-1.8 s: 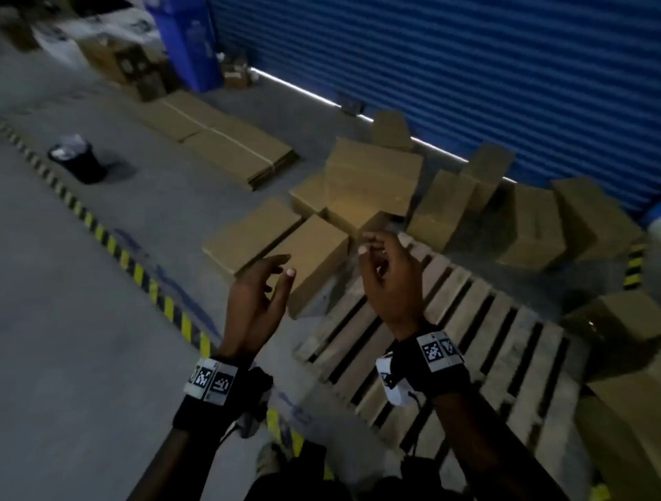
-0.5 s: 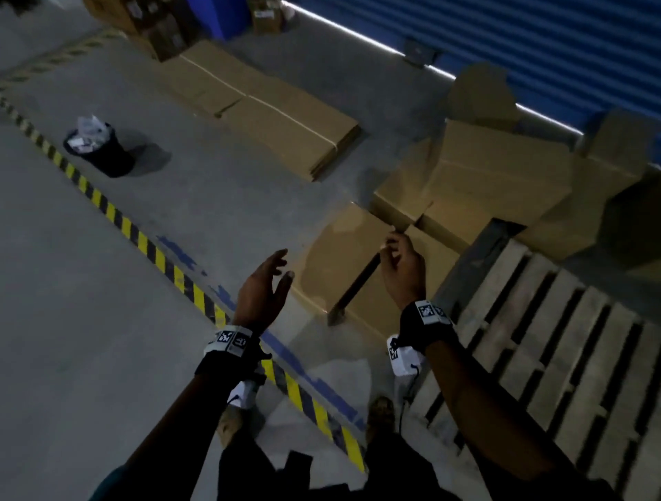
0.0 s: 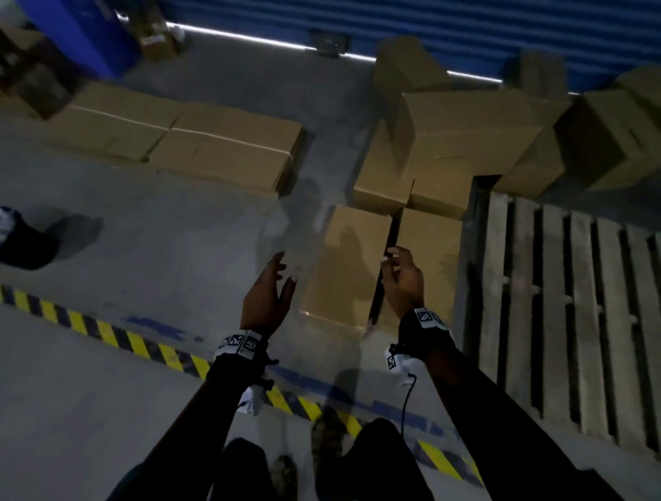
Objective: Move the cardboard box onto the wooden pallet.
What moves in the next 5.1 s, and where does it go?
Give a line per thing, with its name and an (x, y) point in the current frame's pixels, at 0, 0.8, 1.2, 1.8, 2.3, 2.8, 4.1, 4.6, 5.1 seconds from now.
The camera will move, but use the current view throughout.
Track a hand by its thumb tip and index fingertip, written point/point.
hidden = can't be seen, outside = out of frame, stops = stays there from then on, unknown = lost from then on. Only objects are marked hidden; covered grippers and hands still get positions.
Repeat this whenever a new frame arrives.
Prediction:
taped brown cardboard box: (348, 267) (346, 276) (344, 290) (314, 288) (298, 294) (301, 305) (313, 317) (319, 336) (503, 406)
left hand: (295, 277)/(281, 252) (319, 309)/(310, 291) (316, 324)/(310, 302) (315, 325)/(307, 301) (270, 331)/(263, 309) (274, 303)/(261, 287) (284, 357)/(263, 306) (265, 414)/(232, 303) outside/(427, 353)
right hand: (386, 260)/(389, 249) (347, 314)/(366, 308) (343, 329)/(369, 318) (329, 322)/(333, 311) (314, 333)/(333, 315) (309, 307)/(328, 291) (319, 358)/(349, 311) (331, 418)/(397, 325) outside

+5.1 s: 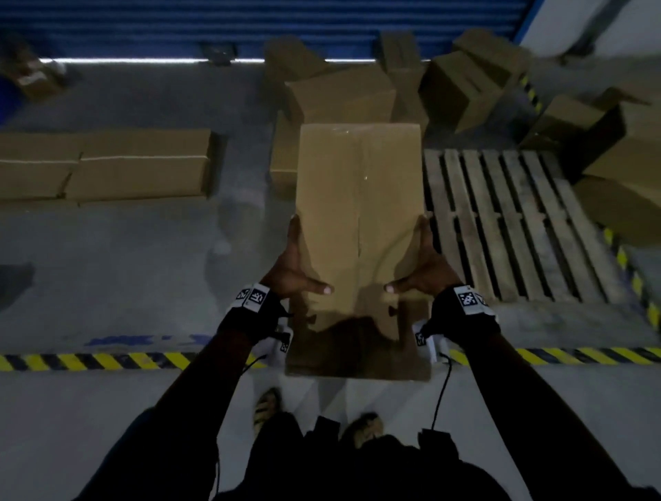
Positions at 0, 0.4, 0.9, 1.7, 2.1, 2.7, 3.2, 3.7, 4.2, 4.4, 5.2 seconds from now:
taped brown cardboard box: (359, 248) (445, 240) (466, 229) (436, 242) (426, 244) (432, 245) (428, 243) (429, 241) (428, 242) (429, 241) (431, 238)
left hand: (334, 287)/(292, 216) (437, 264)/(404, 202) (466, 228)/(441, 181) (445, 254)/(422, 227) (430, 253)/(418, 236) (434, 293)/(426, 268) (422, 290)/(423, 269) (421, 285)/(422, 266) (420, 287)/(420, 268) (420, 287)/(420, 268) (446, 252)/(423, 233)
right hand: (389, 290)/(429, 219) (488, 268)/(538, 205) (509, 237)/(543, 198) (472, 254)/(484, 231) (463, 261)/(466, 238) (464, 292)/(471, 271) (457, 287)/(466, 269) (457, 287)/(467, 268) (458, 287)/(467, 268) (458, 287)/(466, 268) (486, 241)/(491, 221)

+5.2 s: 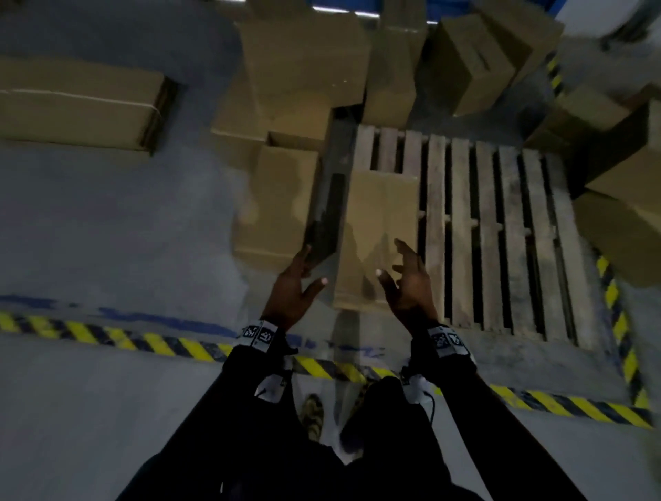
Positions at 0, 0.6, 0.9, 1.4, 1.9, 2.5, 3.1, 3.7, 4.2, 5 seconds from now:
brown cardboard box with seam: (277, 207) (277, 207) (277, 207) (277, 207) (284, 222) (244, 215) (236, 232) (238, 234) stops
left hand: (325, 275)/(306, 244) (141, 201)/(122, 167) (187, 207)/(172, 181) (245, 241)/(241, 224) (245, 252)/(239, 242) (232, 245)/(225, 231) (203, 260)/(191, 247) (206, 245)/(192, 228) (202, 249)/(203, 234) (207, 258)/(188, 224)
right hand: (378, 270)/(395, 242) (224, 184)/(248, 159) (249, 196)/(266, 183) (266, 242)/(287, 237) (275, 254)/(298, 251) (240, 245)/(241, 244) (245, 264)/(259, 238) (239, 231)/(254, 208) (244, 230)/(251, 215) (232, 249)/(256, 213)

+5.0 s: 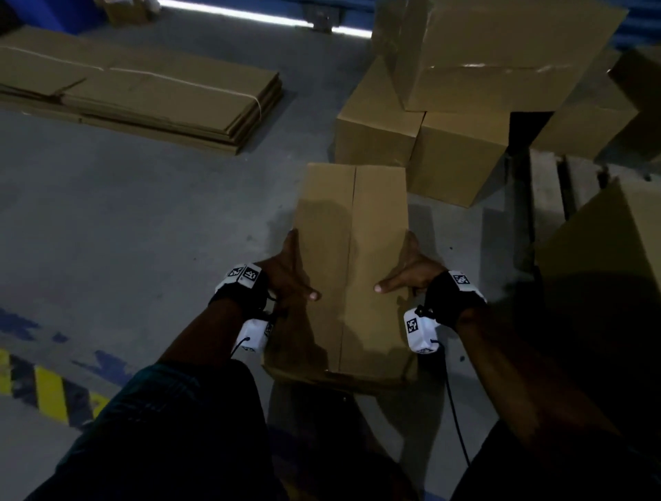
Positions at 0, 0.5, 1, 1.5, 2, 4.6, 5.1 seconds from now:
brown cardboard box with seam: (347, 274) (376, 157) hidden hidden hidden hidden hidden
left hand: (319, 299)/(292, 228) (319, 185)/(226, 52) unknown
right hand: (372, 291)/(411, 232) (442, 148)/(529, 56) unknown

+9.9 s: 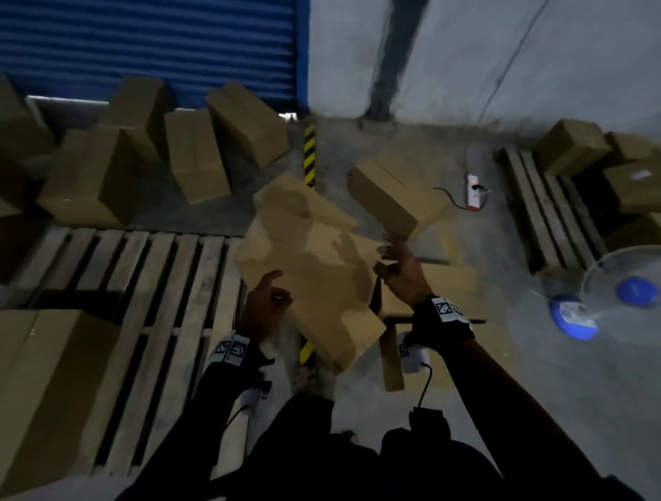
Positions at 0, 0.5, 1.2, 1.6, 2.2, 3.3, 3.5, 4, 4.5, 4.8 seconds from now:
brown cardboard box with clear tape: (308, 260) (308, 260) (308, 265) (318, 273) (322, 266) (263, 330) (239, 360) (176, 459) outside outside
left hand: (290, 296)/(282, 272) (307, 270)/(280, 251) (332, 269)/(290, 272) (316, 290)/(285, 274) (330, 282)/(281, 270) (250, 409)/(164, 363) (214, 471)/(119, 412) outside outside outside
right hand: (374, 263)/(383, 236) (358, 231)/(359, 212) (331, 248)/(330, 224) (341, 262)/(337, 238) (347, 264)/(344, 220) (296, 371)/(304, 278) (272, 408)/(281, 305) outside/(215, 411) outside outside

